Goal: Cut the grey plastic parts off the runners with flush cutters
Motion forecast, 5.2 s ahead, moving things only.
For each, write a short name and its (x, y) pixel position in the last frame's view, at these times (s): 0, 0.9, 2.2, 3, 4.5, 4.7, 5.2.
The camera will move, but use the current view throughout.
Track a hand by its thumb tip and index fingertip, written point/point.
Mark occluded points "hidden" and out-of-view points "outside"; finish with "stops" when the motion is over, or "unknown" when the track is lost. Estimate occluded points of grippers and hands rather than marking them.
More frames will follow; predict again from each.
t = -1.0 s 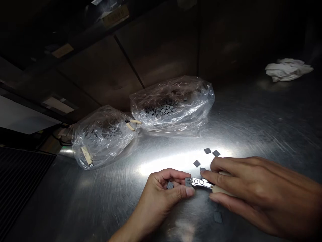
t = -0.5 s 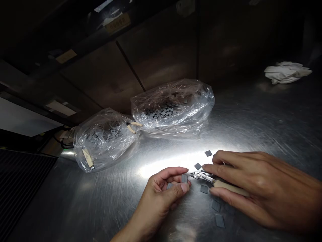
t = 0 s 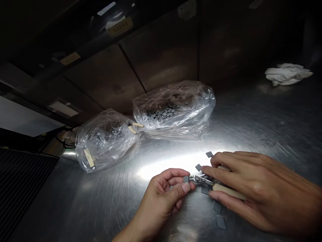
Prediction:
flush cutters with cream handles: (212, 185) (212, 178) (215, 176) (212, 183) (204, 184) stops
small grey plastic square: (186, 179) (180, 172) (182, 176) stops
small grey plastic square: (171, 188) (174, 194) hidden hidden (169, 185) stops
left hand: (193, 182)/(191, 176) (180, 170)/(185, 169) (186, 180)/(184, 171) (188, 181)/(181, 178) (187, 179)/(186, 174) stops
right hand: (217, 189)/(207, 176) (215, 180)/(203, 166) (218, 179)/(205, 162) (216, 186)/(203, 169) (208, 185)/(196, 172) (207, 184)/(195, 173) (208, 186)/(197, 175)

